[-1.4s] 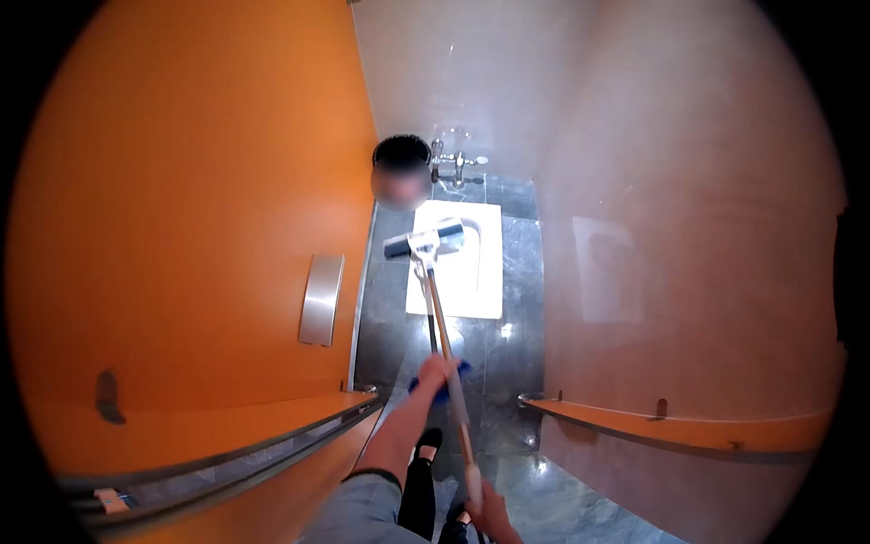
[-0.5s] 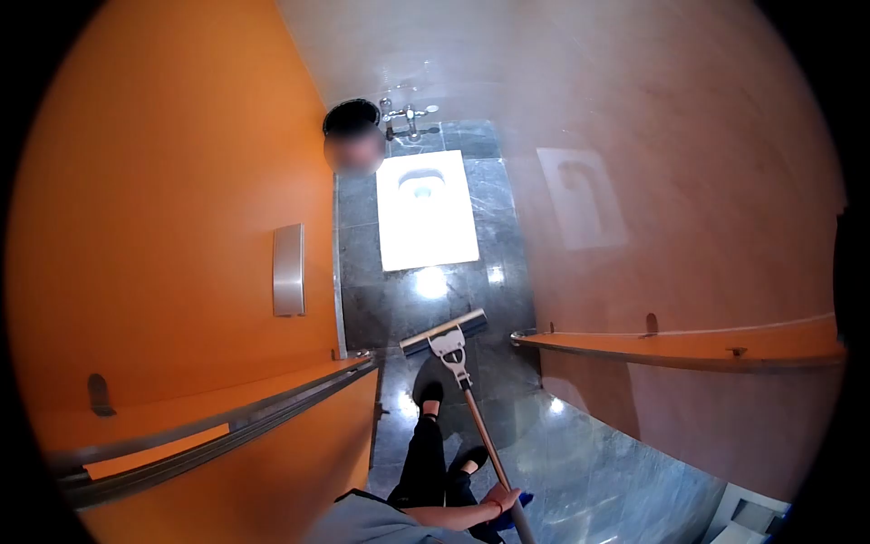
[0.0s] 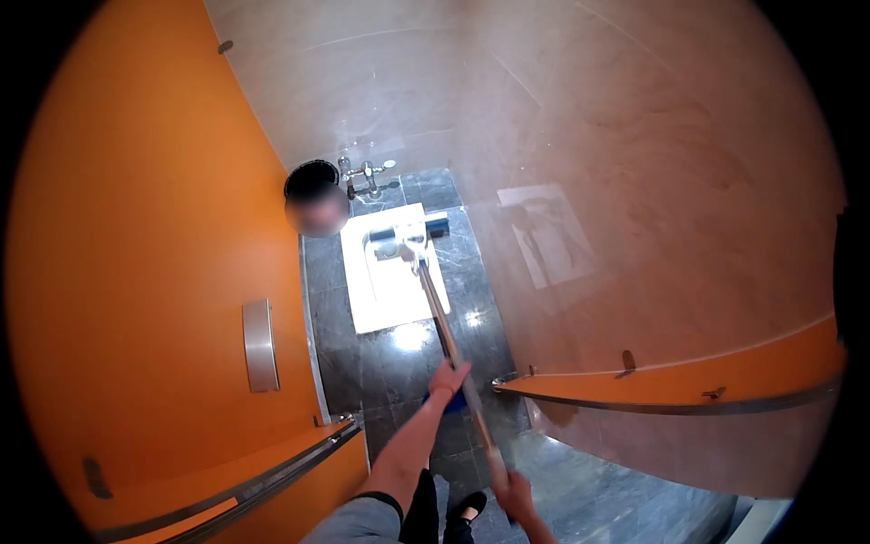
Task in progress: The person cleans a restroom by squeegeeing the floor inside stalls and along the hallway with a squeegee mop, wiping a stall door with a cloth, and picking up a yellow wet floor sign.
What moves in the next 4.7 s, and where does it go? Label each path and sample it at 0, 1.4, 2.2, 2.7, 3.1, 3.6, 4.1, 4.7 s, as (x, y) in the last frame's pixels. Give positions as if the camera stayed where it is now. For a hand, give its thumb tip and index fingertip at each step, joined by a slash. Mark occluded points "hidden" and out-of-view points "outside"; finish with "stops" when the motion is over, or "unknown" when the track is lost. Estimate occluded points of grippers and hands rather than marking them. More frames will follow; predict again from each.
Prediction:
sponge squeegee mop: (443, 330) hidden outside outside outside outside outside outside
blue cloth: (451, 398) hidden outside outside outside outside outside outside

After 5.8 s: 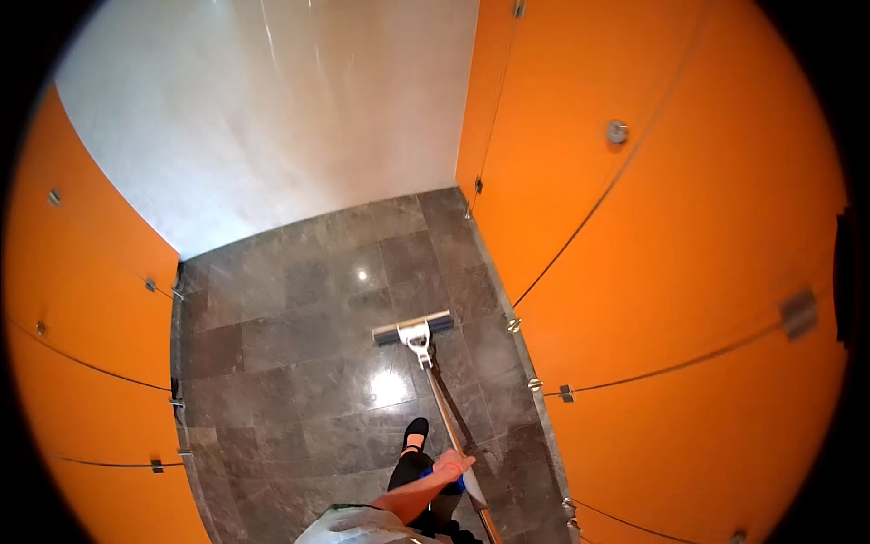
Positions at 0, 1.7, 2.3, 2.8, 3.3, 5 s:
sponge squeegee mop: hidden (408, 451) (281, 352) (287, 409) (296, 459) (296, 532)
blue cloth: hidden (432, 508) (304, 424) (313, 473) (324, 518) outside

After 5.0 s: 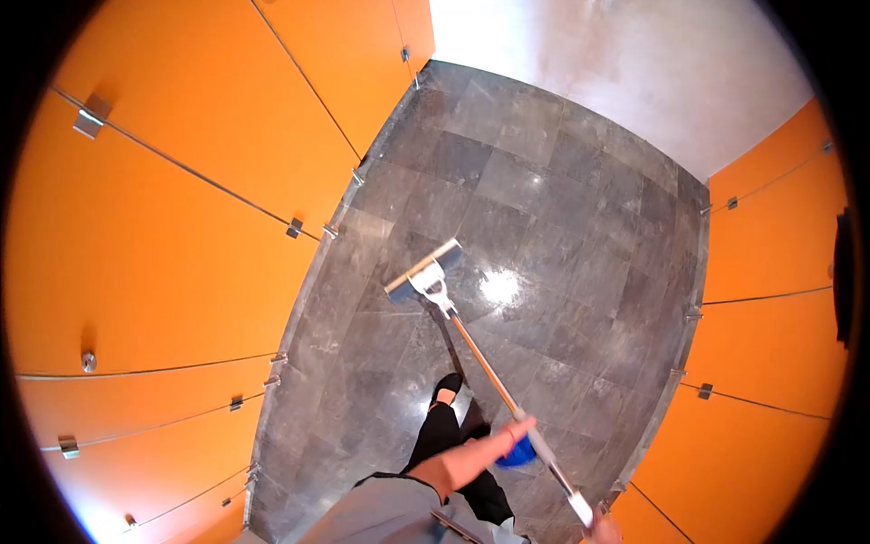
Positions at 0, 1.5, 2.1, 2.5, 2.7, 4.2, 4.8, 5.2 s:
sponge squeegee mop: (495, 381) (557, 498) (679, 404) (598, 517) outside outside hidden hidden
blue cloth: (517, 450) (504, 533) (624, 446) outside outside outside (654, 466) (688, 436)
orange stall door: (734, 469) (734, 469) (734, 469) (734, 469) (734, 469) hidden (770, 285) (786, 250)
left hand: (532, 420)/(531, 424) (533, 532)/(522, 516) (657, 438)/(645, 427) outside outside outside (693, 449)/(681, 437) (709, 424)/(703, 423)
right hand: (585, 519)/(592, 503) outside (637, 486)/(635, 487) outside outside outside unknown

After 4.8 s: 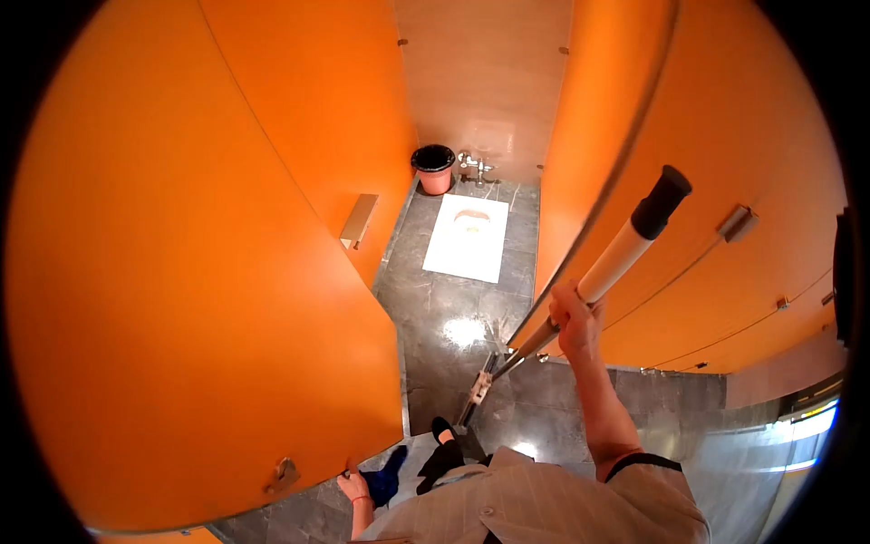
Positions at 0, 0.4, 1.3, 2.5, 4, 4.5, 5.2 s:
sponge squeegee mop: (537, 341) (500, 205) (463, 97) (492, 132) (481, 152) (490, 155) (496, 167)
blue cloth: (383, 479) (382, 402) (356, 219) (351, 228) stops
orange stall door: (217, 354) (199, 302) (315, 505) stops
left hand: (349, 458)/(347, 463) (361, 380)/(366, 381) (365, 215)/(359, 203) (490, 144)/(498, 144) (497, 157)/(503, 165) (505, 160)/(512, 166) (463, 196)/(468, 201)
right hand: (558, 286)/(569, 305) (545, 168)/(552, 185) (469, 89)/(477, 94) (483, 112)/(493, 115) (492, 125)/(489, 131) (501, 123)/(497, 133) (498, 167)/(499, 168)

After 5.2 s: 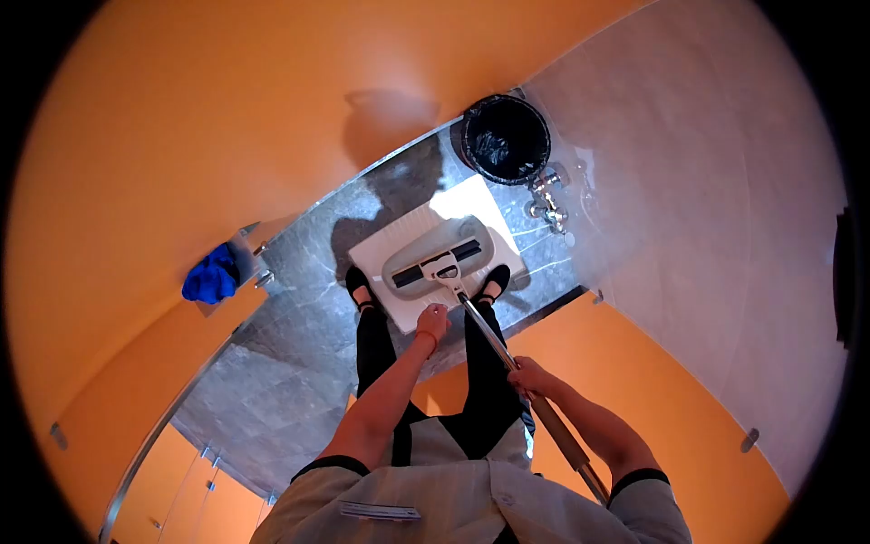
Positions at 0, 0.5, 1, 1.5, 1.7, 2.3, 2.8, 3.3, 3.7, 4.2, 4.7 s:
sponge squeegee mop: (510, 364) (504, 364) (495, 364) (490, 359) (495, 368) (490, 375) (467, 396) (396, 396) (409, 382) (331, 416) (273, 433)
blue cloth: (212, 275) (212, 275) (212, 275) (212, 275) (212, 275) (212, 275) (212, 275) (214, 278) (221, 521) outside (193, 539)
orange stall door: (152, 456) (152, 456) (152, 456) (152, 456) (152, 456) (152, 456) (152, 456) (152, 456) (152, 456) (154, 472) (108, 429)
left hand: (445, 306)/(447, 309) (453, 279)/(446, 274) (446, 268)/(443, 277) (460, 292)/(454, 303) (437, 270)/(434, 285) (444, 286)/(440, 294) (428, 284)/(427, 289) (218, 297)/(206, 297) (228, 539)/outside outside outside
right hand: (507, 374)/(510, 372) (532, 425)/(532, 413) (521, 435)/(517, 419) (491, 383)/(492, 382) (503, 409)/(506, 407) (496, 413)/(499, 411) (484, 480)/(487, 481) (443, 452)/(441, 454) (457, 404)/(459, 406) (319, 405)/(321, 405) (250, 420)/(249, 420)

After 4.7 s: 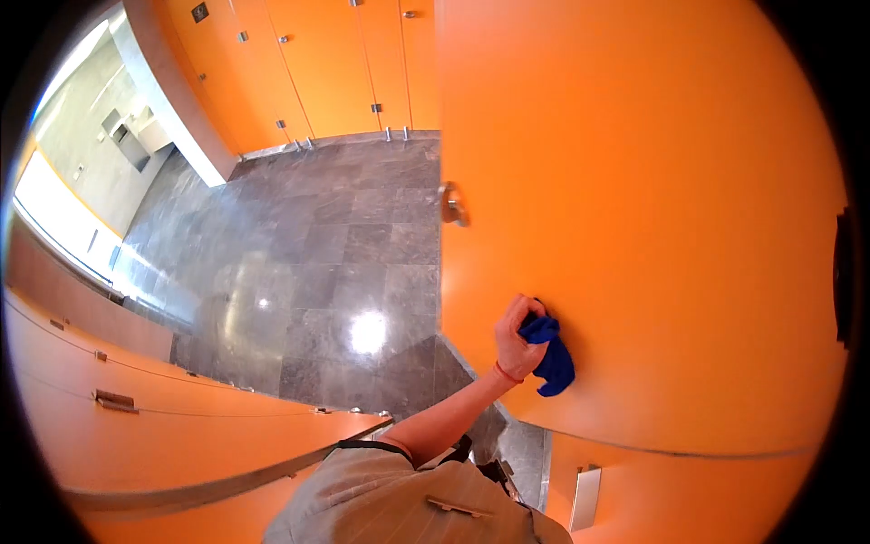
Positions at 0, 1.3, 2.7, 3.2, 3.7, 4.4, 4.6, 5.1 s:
sponge squeegee mop: (508, 479) (475, 287) (410, 147) (314, 212) (312, 194) (311, 170) (274, 196) (315, 212)
blue cloth: (548, 354) (356, 199) (391, 175) (277, 234) (287, 216) (300, 193) (246, 200) (306, 230)
orange stall door: (625, 245) (481, 248) stops
left hand: (544, 323)/(538, 314) (373, 177)/(366, 181) (400, 169)/(398, 172) (289, 233)/(286, 230) unknown
right hand: (534, 480)/(536, 484) (482, 316)/(488, 320) (359, 148)/(355, 152) (222, 203)/(219, 209) unknown

